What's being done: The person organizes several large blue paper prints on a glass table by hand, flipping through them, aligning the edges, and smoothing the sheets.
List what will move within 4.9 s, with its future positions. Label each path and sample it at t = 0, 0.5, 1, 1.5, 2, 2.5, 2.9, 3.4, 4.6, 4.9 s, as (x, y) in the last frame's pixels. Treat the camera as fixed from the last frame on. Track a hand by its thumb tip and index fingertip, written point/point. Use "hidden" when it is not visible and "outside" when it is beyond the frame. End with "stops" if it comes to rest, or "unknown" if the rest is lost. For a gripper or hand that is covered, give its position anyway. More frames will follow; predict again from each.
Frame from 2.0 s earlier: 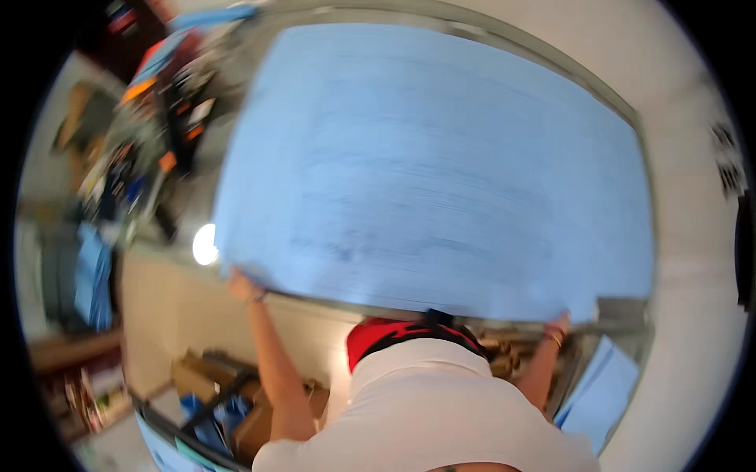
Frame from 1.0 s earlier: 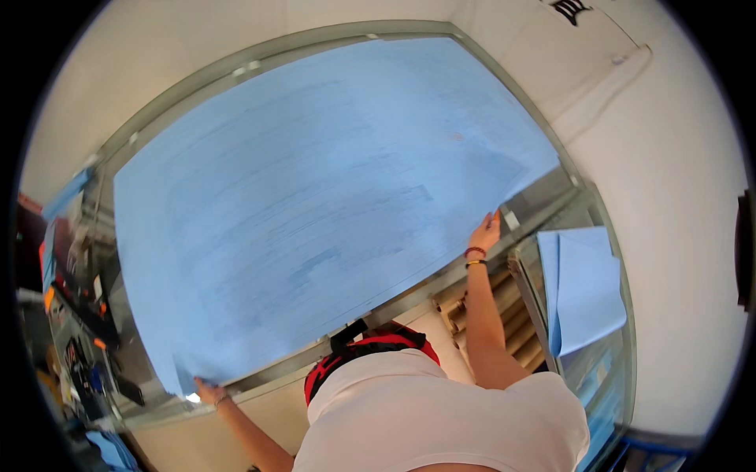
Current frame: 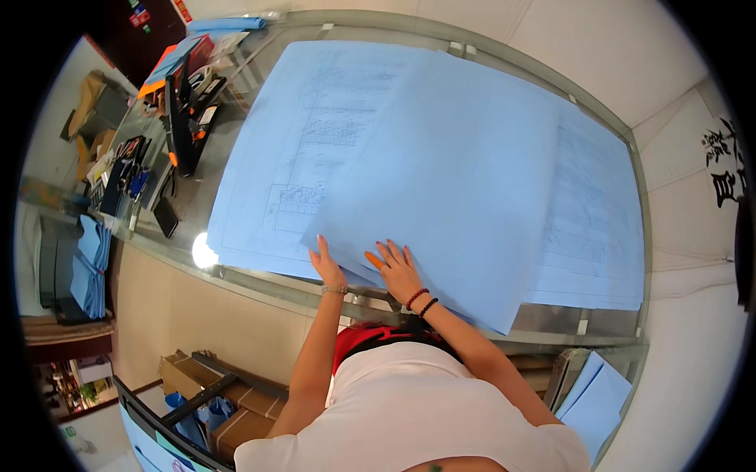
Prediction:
medium blue blueprint sheets: (446, 189) (435, 195) (434, 179) (352, 172) (333, 164) (330, 169) (340, 160) (342, 165) (372, 161) (372, 173)
left hand: (321, 238)/(316, 233) (321, 235)/(311, 227) (320, 232)/(311, 226) (263, 218)/(257, 212) (264, 217)/(259, 211) (288, 203)/(250, 201) (425, 256)/(414, 226) (422, 264)/(409, 234) (416, 272)/(403, 245) unknown
right hand: (384, 269)/(369, 254) (375, 280)/(359, 264) (368, 281)/(361, 256) (408, 255)/(404, 228) (444, 264)/(446, 236) (443, 260)/(441, 235) (445, 265)/(446, 240) (449, 272)/(449, 241) (503, 109)/(505, 100) (506, 100)/(511, 92)

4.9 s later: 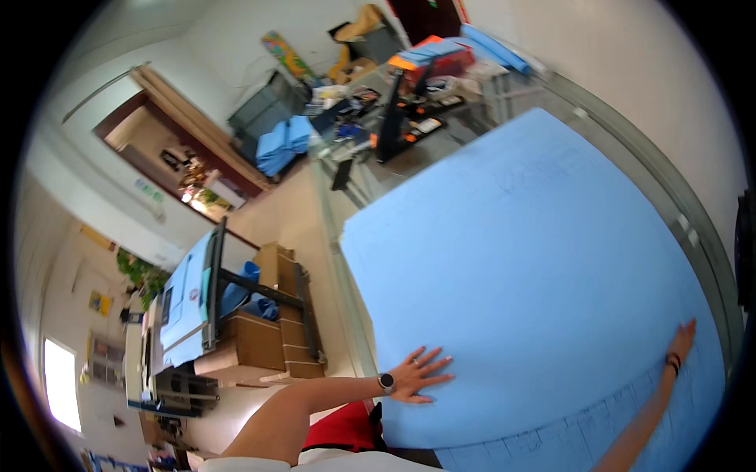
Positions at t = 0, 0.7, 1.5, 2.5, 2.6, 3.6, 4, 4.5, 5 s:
medium blue blueprint sheets: (526, 289) (508, 312) (501, 288) (489, 273) (485, 271) (500, 278) (503, 377) (488, 401) (490, 402)
right hand: (684, 324)/(695, 318) (413, 430)/(437, 417) (506, 421)/(532, 414) (440, 403)/(459, 393) (437, 398)/(455, 386) (432, 412)/(451, 399) (411, 414)/(430, 401) (470, 456)/(470, 429) (465, 465)/outside

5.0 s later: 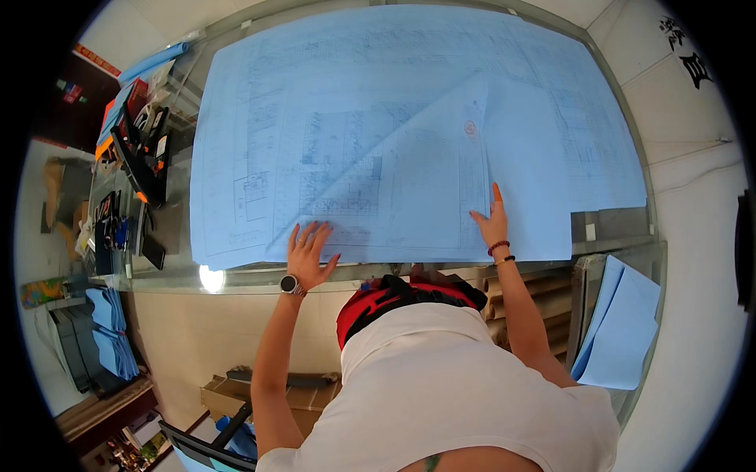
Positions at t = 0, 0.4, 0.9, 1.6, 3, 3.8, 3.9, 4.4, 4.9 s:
medium blue blueprint sheets: (413, 171) (418, 166) (413, 164) (413, 157) (454, 164) stops
blue blueprint sheets with red stamp: (618, 324) (618, 324) (618, 324) (618, 324) (618, 324) (636, 309) (642, 300) (582, 179) (314, 153)
left hand: (331, 252)/(327, 231) (348, 223)/(328, 197) (349, 228)/(327, 200) (306, 263)/(270, 249) (367, 280)/(376, 254) (392, 272)/(405, 257) (393, 273)/(407, 257) (403, 269)/(414, 257) (410, 270)/(417, 258)
right hand: (472, 212)/(495, 185) (474, 213)/(501, 187) (373, 210)/(380, 172) (451, 87)/(461, 73) (527, 249)/(534, 234) (601, 351)/(600, 348) (606, 332)/(604, 328) (522, 244)/(523, 235) (434, 197)/(433, 188)

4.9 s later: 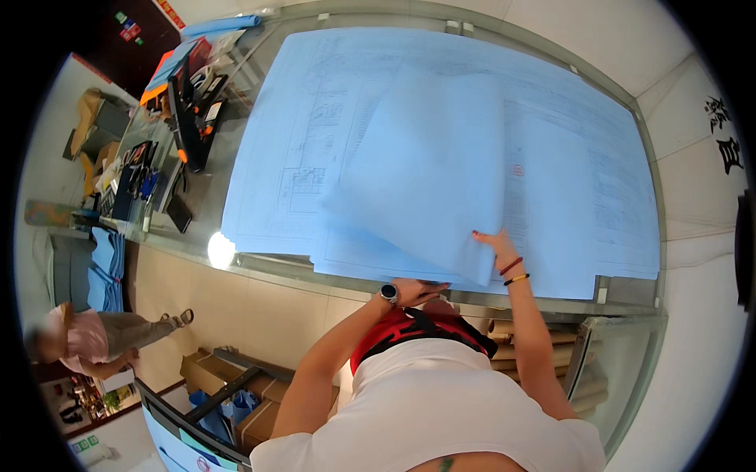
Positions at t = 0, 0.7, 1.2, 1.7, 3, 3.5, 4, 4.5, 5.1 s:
blue blueprint sheets with red stamp: (425, 177) (419, 184) (426, 178) (429, 186) (469, 194) (464, 194) (455, 184) (509, 92) (521, 59)
left hand: (435, 296)/(444, 287) (319, 259)/(308, 249) (315, 242)/(317, 242) (319, 222)/(313, 221) (293, 206)/(281, 195) (297, 176)/(290, 166) (319, 160)/(313, 160) (261, 90)/(255, 85) (259, 67)/(260, 73)
right hand: (475, 235)/(475, 225) (474, 245)/(475, 236) (462, 291)/(461, 264) (467, 238)/(469, 225) (573, 283)/(579, 291) (585, 219)/(587, 215) (570, 199)/(578, 205) (657, 177)/(655, 177) (654, 169)/(654, 163)

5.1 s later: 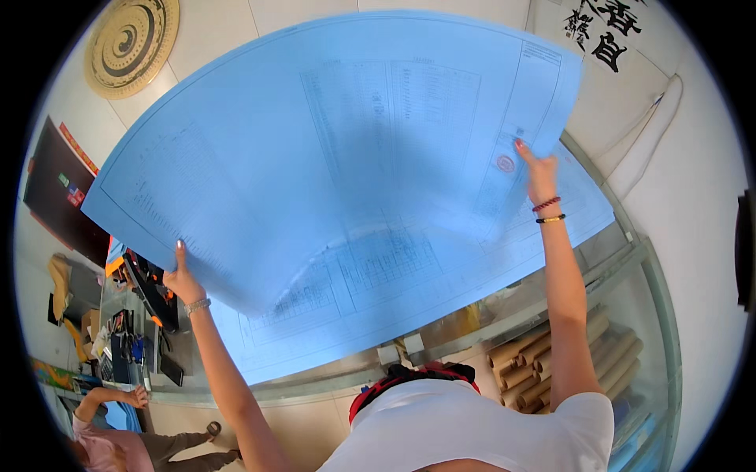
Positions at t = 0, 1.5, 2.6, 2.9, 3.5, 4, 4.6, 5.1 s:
blue blueprint sheets with red stamp: (348, 147) (376, 276) (333, 302) (350, 313) (612, 328) (625, 394) (628, 392) (643, 375)
left hand: (181, 245)/(184, 248) (248, 328)/(236, 321) (255, 340)/(252, 335) (264, 341)/(256, 334) (505, 288)/(501, 274) (616, 334)/(619, 317) (394, 334)/(390, 312) (378, 341)/(370, 317)
right hand: (518, 145)/(519, 138) (504, 273)/(508, 257) (409, 327)/(433, 312) (425, 337)/(438, 322) (607, 399)/(614, 392) (615, 460)/(619, 460) (629, 402)/(645, 398) (564, 272)/(564, 251)

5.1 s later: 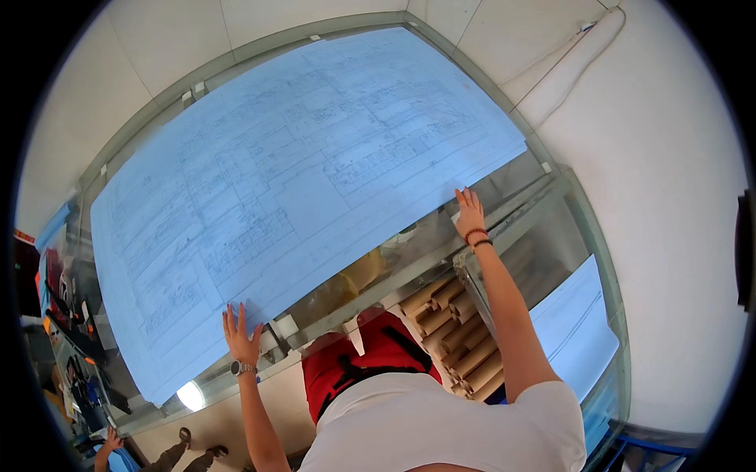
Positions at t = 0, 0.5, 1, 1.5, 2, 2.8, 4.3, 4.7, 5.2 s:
large blue blueprint stack: (289, 177) (289, 177) (289, 177) (289, 177) (289, 177) (247, 201) (242, 206) stops
left hand: (259, 327)/(242, 305) (267, 324)/(234, 315) (266, 323)/(233, 314) (266, 323)/(233, 314) (311, 302)/(315, 307) (233, 337)/(230, 337) (202, 354)/(211, 353) (208, 357)/(216, 353) (217, 362)/(217, 360)
right hand: (464, 214)/(460, 191) (457, 179)/(454, 167) (457, 183)/(452, 168) (446, 185)/(442, 170) (419, 195)/(410, 194) (423, 208)/(419, 209) (468, 191)/(460, 192) stops

